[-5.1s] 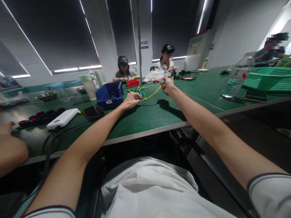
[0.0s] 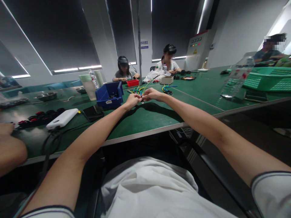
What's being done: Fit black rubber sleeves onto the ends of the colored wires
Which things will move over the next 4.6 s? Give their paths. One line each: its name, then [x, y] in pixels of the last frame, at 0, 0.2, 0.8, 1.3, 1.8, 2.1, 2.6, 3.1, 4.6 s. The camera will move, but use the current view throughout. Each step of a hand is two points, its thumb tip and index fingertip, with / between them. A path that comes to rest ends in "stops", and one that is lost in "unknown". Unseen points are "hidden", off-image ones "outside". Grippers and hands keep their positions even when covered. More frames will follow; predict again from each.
green-yellow wire with black sleeve: [149, 82] [149, 82] [155, 76] [159, 73] [163, 73] [163, 80] [166, 82] [164, 87] hidden
left hand: [142, 100]/[141, 99] [143, 99]/[142, 99] [115, 86]/[115, 86] [119, 94]/[116, 96] [118, 96]/[117, 97] [117, 95]/[117, 97] [116, 90]/[114, 92] [117, 94]/[114, 94] [118, 98]/[117, 101]
right hand: [142, 99]/[144, 99] [142, 99]/[145, 98] [150, 90]/[149, 89] [156, 87]/[154, 87] [162, 85]/[162, 80] [164, 86]/[163, 82] [165, 89]/[165, 87] [166, 89]/[167, 88] [155, 86]/[156, 86]

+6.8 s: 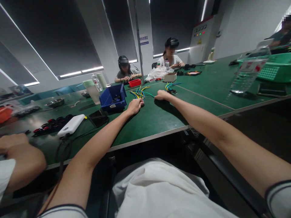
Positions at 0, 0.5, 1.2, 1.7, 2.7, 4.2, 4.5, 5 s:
green-yellow wire with ring terminal: [150, 94] [151, 88] [152, 86] [156, 82] [156, 84] [155, 82] stops
left hand: [143, 103]/[144, 104] [141, 100]/[142, 101] [138, 99]/[138, 100] [138, 98]/[138, 100] [140, 99]/[141, 102] [138, 97]/[138, 99] [137, 97]/[138, 101] [137, 100]/[137, 101]
right hand: [155, 99]/[158, 97] [155, 92]/[155, 95] [145, 92]/[150, 93] [147, 93]/[152, 94] [145, 97]/[150, 98] [143, 92]/[147, 95] stops

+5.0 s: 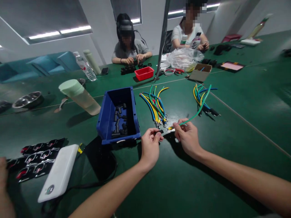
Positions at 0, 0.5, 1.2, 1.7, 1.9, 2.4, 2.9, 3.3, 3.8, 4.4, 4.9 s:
green-yellow wire with ring terminal: [199, 111] [196, 113] [207, 119] [207, 118] [208, 119] [211, 120] [211, 121] [210, 121] [208, 121] [209, 122] [206, 122]
black rubber sleeve: [161, 131] [162, 132] [164, 133] [166, 135] [166, 135] [167, 137] stops
left hand: [160, 132]/[159, 132] [162, 133]/[161, 132] [166, 135]/[163, 133] [169, 136]/[164, 134] [168, 136]/[164, 134] [170, 138]/[167, 136] [171, 139]/[169, 137] [172, 140]/[169, 137] [171, 138]/[168, 136] [171, 140]/[169, 136] [170, 139]/[169, 133]
right hand: [173, 123]/[178, 125] [170, 126]/[176, 127] [171, 131]/[177, 132] [172, 133]/[175, 134] [172, 133]/[176, 134] [172, 134]/[177, 136] [172, 137]/[174, 138] [172, 136]/[173, 137] [173, 136]/[177, 135] [173, 137]/[176, 136] [173, 135]/[177, 135]

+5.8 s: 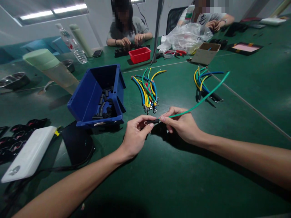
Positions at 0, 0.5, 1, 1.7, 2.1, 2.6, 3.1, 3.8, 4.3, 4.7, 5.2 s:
green-yellow wire with ring terminal: [202, 101] [207, 102] [207, 104] [212, 102] [214, 97] [202, 98] [201, 97] [202, 103] [197, 104] [200, 100] [201, 105]
left hand: [155, 125]/[157, 120] [155, 125]/[156, 121] [158, 124]/[157, 119] [157, 127]/[157, 123] [158, 127]/[156, 123] [153, 129]/[157, 125] [153, 129]/[158, 129] [150, 126]/[152, 128] [151, 126]/[152, 129] [153, 126]/[152, 131] [153, 126]/[156, 122]
right hand: [160, 119]/[164, 120] [158, 120]/[162, 120] [158, 122]/[162, 121] [157, 125]/[162, 124] [157, 124]/[162, 123] [157, 122]/[164, 121] [157, 122]/[165, 122] [158, 127]/[165, 126] [157, 132]/[159, 123] [156, 129]/[157, 123] [159, 123]/[162, 123]

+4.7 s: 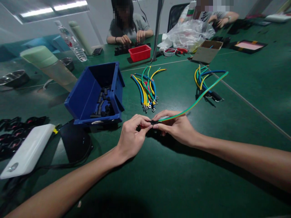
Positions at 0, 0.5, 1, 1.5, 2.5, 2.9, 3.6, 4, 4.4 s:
green-yellow wire with ring terminal: [199, 99] [199, 104] [194, 102] [192, 97] [179, 88] [184, 84] [182, 81] [176, 82] [173, 78]
black rubber sleeve: [154, 122] [154, 122] [157, 122] [159, 120] [158, 122] [157, 123] [158, 120] stops
left hand: [150, 125]/[149, 130] [151, 125]/[154, 121] [153, 127]/[156, 122] [156, 125]/[157, 124] [155, 125]/[157, 132] [156, 130]/[157, 132] [148, 121]/[152, 122] [92, 67]/[92, 85] [108, 112]/[106, 110]
right hand: [153, 128]/[154, 122] [156, 122]/[160, 122] [157, 118]/[161, 118] [158, 117]/[161, 111] [156, 122]/[154, 110] [156, 124]/[153, 107] [157, 120]/[156, 102] stops

